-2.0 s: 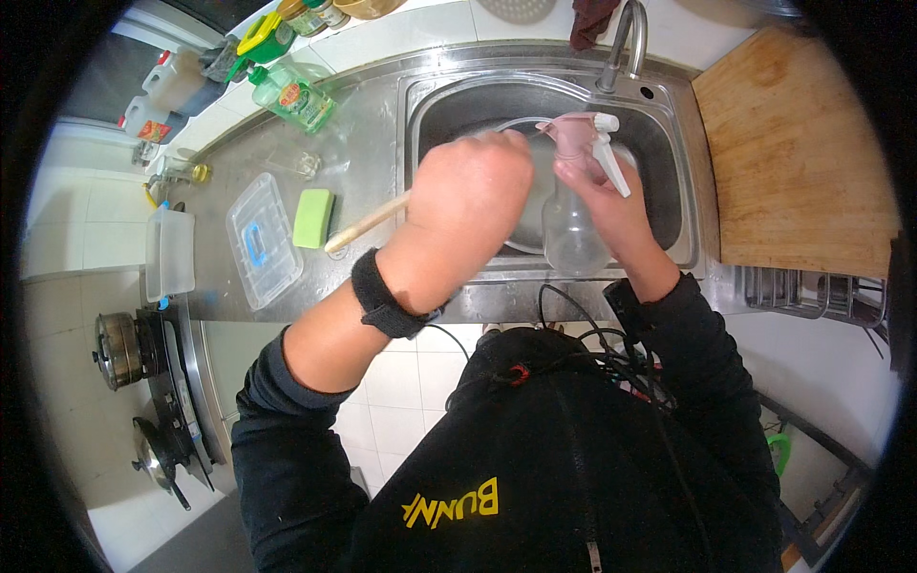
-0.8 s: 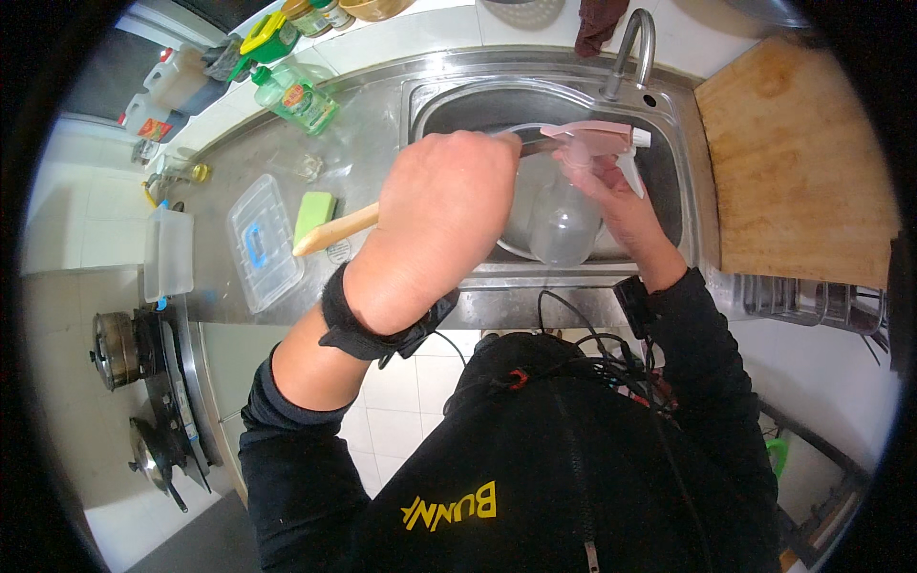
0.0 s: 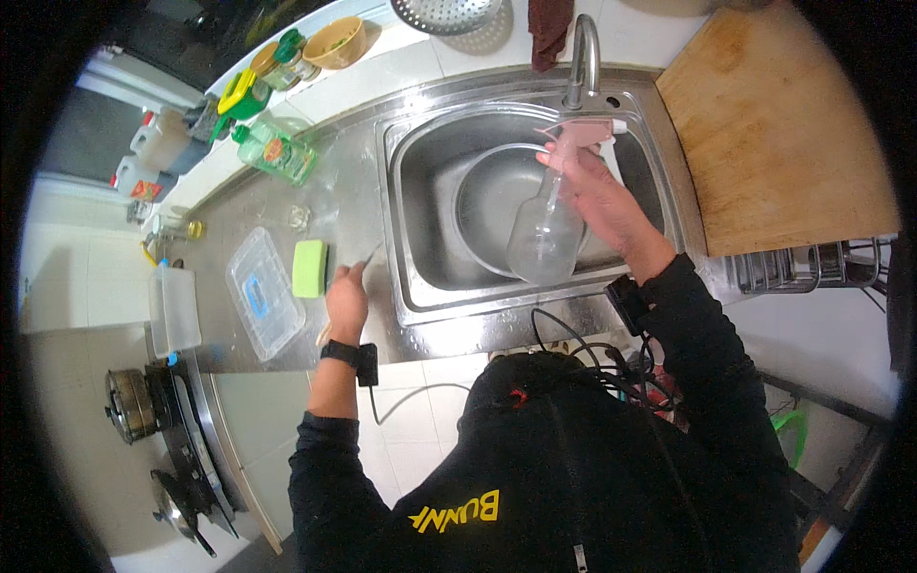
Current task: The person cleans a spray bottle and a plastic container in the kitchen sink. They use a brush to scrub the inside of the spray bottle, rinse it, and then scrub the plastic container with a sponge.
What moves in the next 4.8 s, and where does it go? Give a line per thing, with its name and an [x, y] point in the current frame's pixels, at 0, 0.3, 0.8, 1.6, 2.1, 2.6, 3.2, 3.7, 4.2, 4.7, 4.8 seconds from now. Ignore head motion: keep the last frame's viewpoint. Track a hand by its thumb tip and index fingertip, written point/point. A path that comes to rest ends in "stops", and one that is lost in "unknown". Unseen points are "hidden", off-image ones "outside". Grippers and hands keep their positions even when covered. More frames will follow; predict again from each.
clear spray bottle with pink trigger head: [556, 209] [556, 206] [564, 235] [498, 237] [493, 239] [497, 211] [494, 226] [529, 206] [544, 192] [547, 152] [545, 151]
left hand: [357, 280]/[362, 265] [363, 268]/[354, 248] [562, 297]/[540, 218] [504, 222]/[492, 226] [494, 220]/[481, 231] [476, 184]/[487, 203] [383, 232]/[471, 207] [447, 243]/[472, 228] [460, 251]/[458, 261] [551, 217]/[569, 186] [556, 214]/[566, 188]
right hand: [567, 157]/[546, 143] [568, 154]/[556, 139] [565, 186]/[556, 191] [657, 219]/[638, 229] [660, 223]/[641, 233] [654, 220]/[636, 229] [587, 211]/[558, 186] [549, 181]/[539, 147] [551, 186]/[552, 133] [533, 205]/[528, 159] [529, 205]/[524, 161]

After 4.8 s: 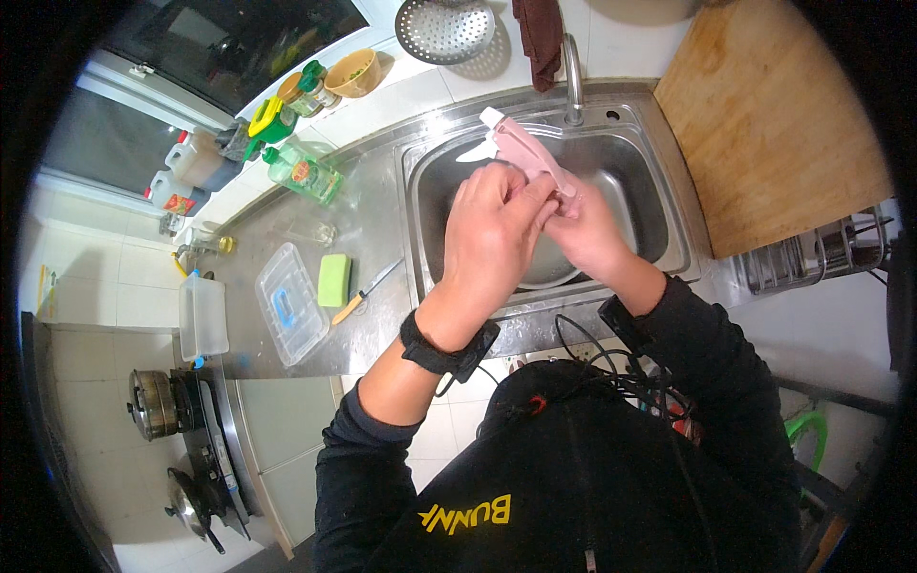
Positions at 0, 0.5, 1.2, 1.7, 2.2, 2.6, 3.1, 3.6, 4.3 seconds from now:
clear spray bottle with pink trigger head: [530, 160] [531, 168] [516, 193] [515, 177] [509, 180] [513, 182] [514, 199] [515, 235] [526, 249]
left hand: [542, 215]/[548, 189] [525, 203]/[525, 191] [506, 210]/[503, 204] [535, 186]/[507, 191] [508, 176]/[503, 191] [503, 178]/[511, 192] [496, 210]/[489, 194] [513, 299]/[484, 226] [518, 312]/[489, 238]
right hand: [522, 210]/[515, 171] [515, 211]/[510, 177] [503, 210]/[503, 178] [518, 215]/[513, 179] [520, 211]/[513, 182] [520, 209]/[514, 182] [524, 218]/[523, 181] [533, 204]/[519, 175] [547, 145]/[532, 152]

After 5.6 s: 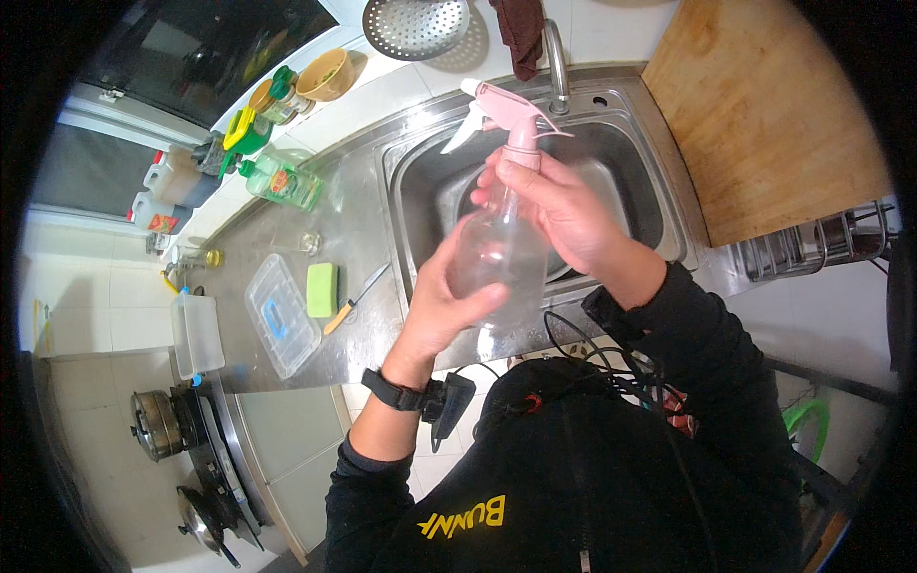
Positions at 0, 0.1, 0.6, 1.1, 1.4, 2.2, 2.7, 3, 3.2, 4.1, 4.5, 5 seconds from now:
clear spray bottle with pink trigger head: [506, 222] [505, 212] [505, 224] [491, 208] [488, 207] [530, 203] [525, 214] [514, 234] [509, 236] [541, 208] stops
knife with wooden handle: [355, 301] [355, 301] [355, 301] [355, 301] [355, 301] [355, 301] [355, 301] [355, 301] [355, 301] [369, 293] [401, 245] [429, 227]
left hand: [509, 291]/[485, 217] [517, 283]/[462, 206] [506, 305]/[485, 218] [498, 281]/[442, 206] [494, 276]/[438, 204] [477, 277]/[459, 241] [528, 270]/[494, 216] [504, 280]/[512, 227] [485, 282]/[520, 231] [369, 300]/[367, 292] [398, 262]/[399, 244] [464, 202]/[467, 184]
right hand: [508, 165]/[484, 161] [500, 164]/[490, 158] [514, 166]/[478, 162] [524, 183]/[488, 142] [518, 196]/[480, 149] [507, 194]/[536, 169] [497, 180]/[510, 176] [505, 189]/[490, 188] [508, 203]/[478, 187] [546, 181]/[531, 150] [542, 186]/[525, 148] [531, 207]/[524, 165]

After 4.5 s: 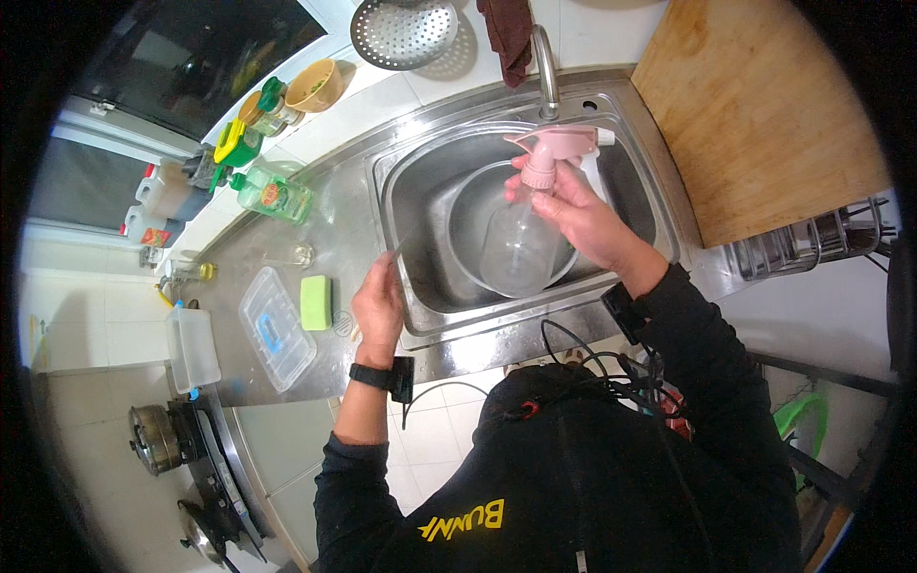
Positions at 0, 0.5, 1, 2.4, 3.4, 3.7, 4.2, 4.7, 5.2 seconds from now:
clear spray bottle with pink trigger head: [527, 221] [531, 220] [538, 226] [524, 236] [540, 233] [541, 232] [538, 231] [530, 239] [528, 241]
knife with wooden handle: [393, 258] [418, 246] [405, 257] [421, 253] [409, 251] [405, 248] [402, 247] [388, 253] [393, 257]
left hand: [391, 274]/[391, 256] [454, 216]/[457, 197] [455, 210]/[462, 192] [463, 206]/[463, 191] [442, 220]/[452, 195] [437, 222]/[454, 197] [443, 219]/[464, 191] [439, 213]/[448, 194] [443, 218]/[456, 199]
right hand: [533, 196]/[515, 157] [522, 217]/[514, 174] [529, 213]/[518, 178] [518, 207]/[502, 182] [511, 218]/[515, 182] [521, 212]/[522, 178] [518, 215]/[520, 180] [520, 216]/[507, 178] [517, 229]/[504, 187]

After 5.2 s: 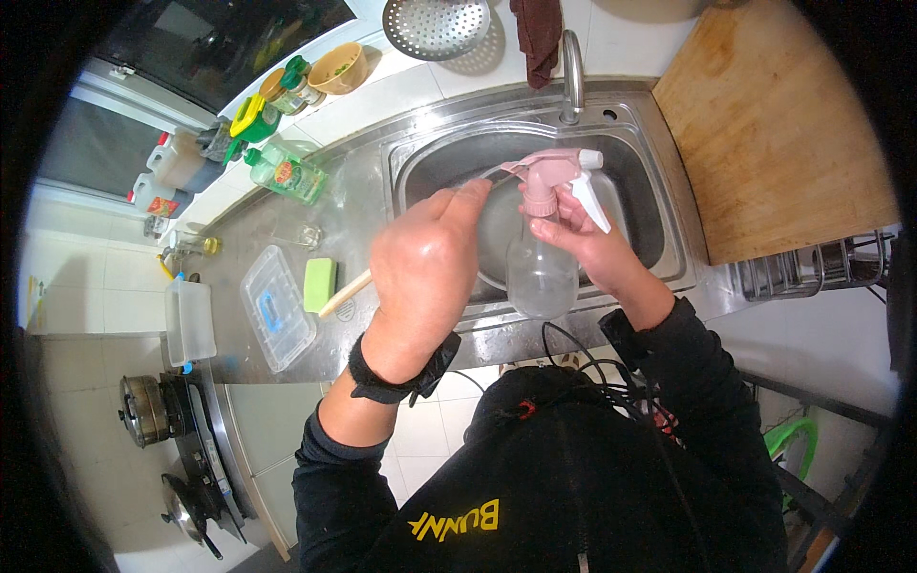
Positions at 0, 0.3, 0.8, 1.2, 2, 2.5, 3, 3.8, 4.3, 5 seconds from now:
clear spray bottle with pink trigger head: [543, 241] [549, 239] [548, 241] [571, 231] [570, 227] [594, 215] [609, 205] [593, 239] [583, 260] [562, 219]
knife with wooden handle: [418, 239] [409, 239] [420, 250] [457, 232] [460, 237] [502, 219] [574, 228] [573, 217] [519, 274] [359, 303]
left hand: [464, 209]/[478, 192] [461, 223]/[484, 190] [465, 225]/[489, 196] [444, 238]/[447, 225] [470, 220]/[493, 181] [472, 209]/[495, 170] [512, 198]/[539, 168] [520, 201]/[512, 196] [507, 205]/[500, 202] [355, 305]/[354, 301]
right hand: [534, 227]/[523, 185] [536, 233]/[531, 189] [535, 233]/[535, 197] [548, 224]/[556, 186] [549, 203]/[560, 178] [564, 199]/[581, 172] [586, 203]/[600, 170] [609, 182]/[584, 180] [603, 193]/[573, 201] [605, 170]/[579, 166]

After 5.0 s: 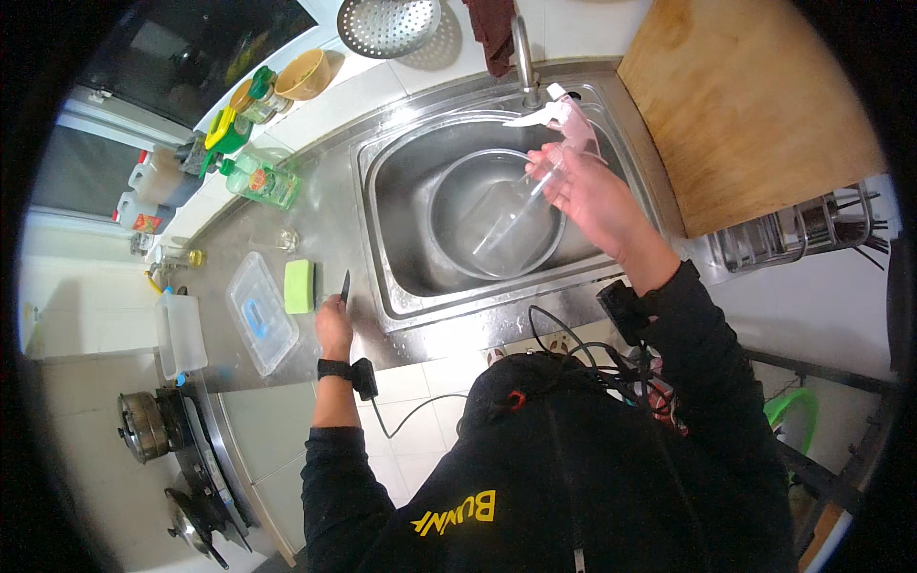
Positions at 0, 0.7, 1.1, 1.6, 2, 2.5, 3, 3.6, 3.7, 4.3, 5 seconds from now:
clear spray bottle with pink trigger head: [529, 198] [500, 188] [497, 204] [571, 281] [633, 375] [655, 524] outside outside outside outside outside
knife with wooden handle: [342, 298] [319, 325] [319, 325] [319, 325] hidden hidden hidden hidden hidden hidden hidden
left hand: [340, 301]/[340, 299] [363, 274]/[343, 253] [486, 271]/[454, 190] [532, 350]/[546, 271] [590, 413]/[627, 334] [621, 509]/[679, 490] [588, 565]/[639, 566] outside outside outside outside
right hand: [567, 146]/[543, 145] [547, 141]/[537, 148] [508, 180]/[513, 167] [573, 246]/[592, 191] [656, 386]/[671, 347] [675, 547]/[693, 537] outside outside outside outside outside

